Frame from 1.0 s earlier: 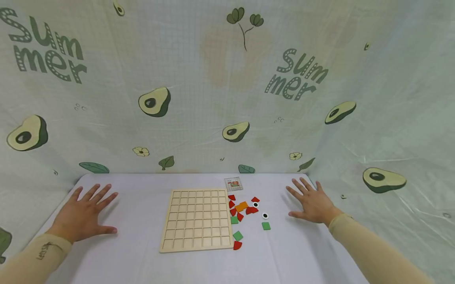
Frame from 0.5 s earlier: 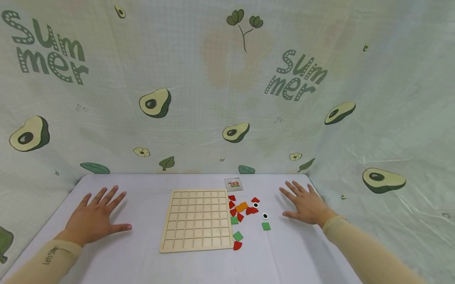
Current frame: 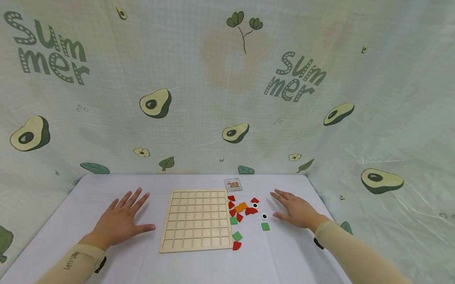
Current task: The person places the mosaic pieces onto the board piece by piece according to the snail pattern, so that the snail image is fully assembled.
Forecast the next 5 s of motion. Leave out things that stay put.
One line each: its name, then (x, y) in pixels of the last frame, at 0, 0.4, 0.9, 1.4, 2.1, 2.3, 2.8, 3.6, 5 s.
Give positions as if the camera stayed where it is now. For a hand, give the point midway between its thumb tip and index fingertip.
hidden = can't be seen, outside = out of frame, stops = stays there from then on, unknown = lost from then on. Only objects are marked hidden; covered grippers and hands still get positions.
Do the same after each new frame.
white eye tile with black dot: (264, 216) (264, 216) (264, 216) (265, 216) (264, 214) (265, 213) (256, 202) (202, 194) (184, 200)
left hand: (148, 213) (168, 225) (171, 232) (170, 235) stops
right hand: (274, 207) (269, 210) (266, 215) (265, 219) (266, 218) (267, 217) (256, 205) (201, 197) (183, 202)

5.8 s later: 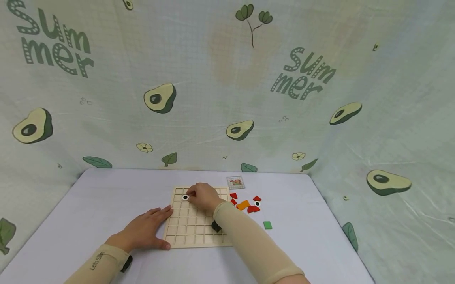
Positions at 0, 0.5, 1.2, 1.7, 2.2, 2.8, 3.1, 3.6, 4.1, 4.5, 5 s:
right hand: (187, 199) (187, 199) (254, 201) (262, 207) (262, 209) (261, 209) (260, 208) (260, 209) (262, 209) (262, 208) (254, 203)

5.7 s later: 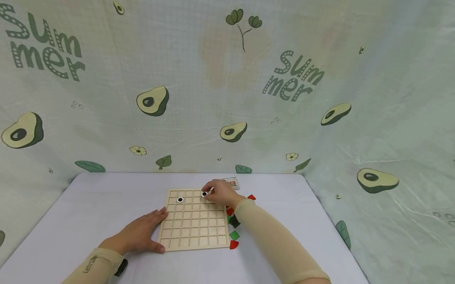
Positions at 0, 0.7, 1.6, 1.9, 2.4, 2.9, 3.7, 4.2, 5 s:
white eye tile with black dot: (204, 193) (191, 198) stops
right hand: (203, 197) (189, 201) (188, 201) (189, 201) (203, 195) (243, 202) (251, 214) stops

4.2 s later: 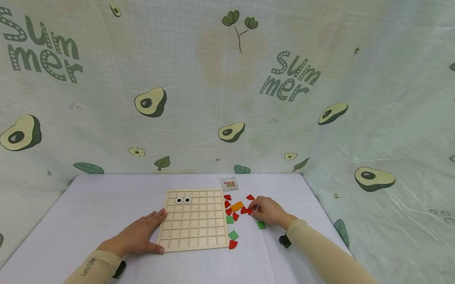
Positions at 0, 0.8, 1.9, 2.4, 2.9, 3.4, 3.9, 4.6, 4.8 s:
red quarter-circle tile: (250, 211) (250, 212) (252, 213) (252, 213) (253, 212) (247, 208) (224, 203) (191, 207) (186, 207)
right hand: (251, 216) (251, 216) (252, 216) (254, 216) (254, 216) (249, 212) (225, 206) (190, 209) (186, 209)

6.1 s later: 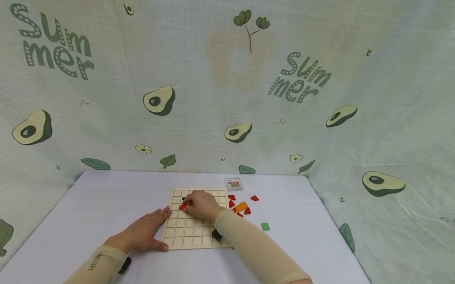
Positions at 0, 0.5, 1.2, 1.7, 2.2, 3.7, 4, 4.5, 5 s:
right hand: (182, 209) (192, 207) (250, 211) (250, 216) (252, 217) (251, 218) (251, 218) (252, 217) (240, 210)

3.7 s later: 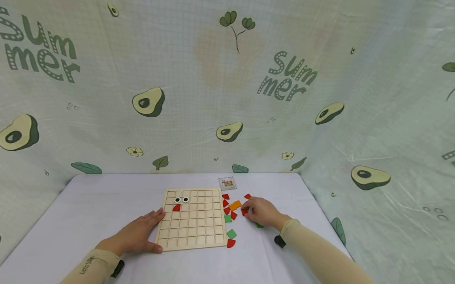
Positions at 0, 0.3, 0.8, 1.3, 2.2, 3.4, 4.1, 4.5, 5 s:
red quarter-circle tile: (245, 212) (245, 212) (246, 210) (234, 205) (188, 204) (184, 208) stops
right hand: (244, 217) (244, 216) (245, 215) (233, 209) (186, 207) (192, 208) (238, 212) (246, 215) (250, 209)

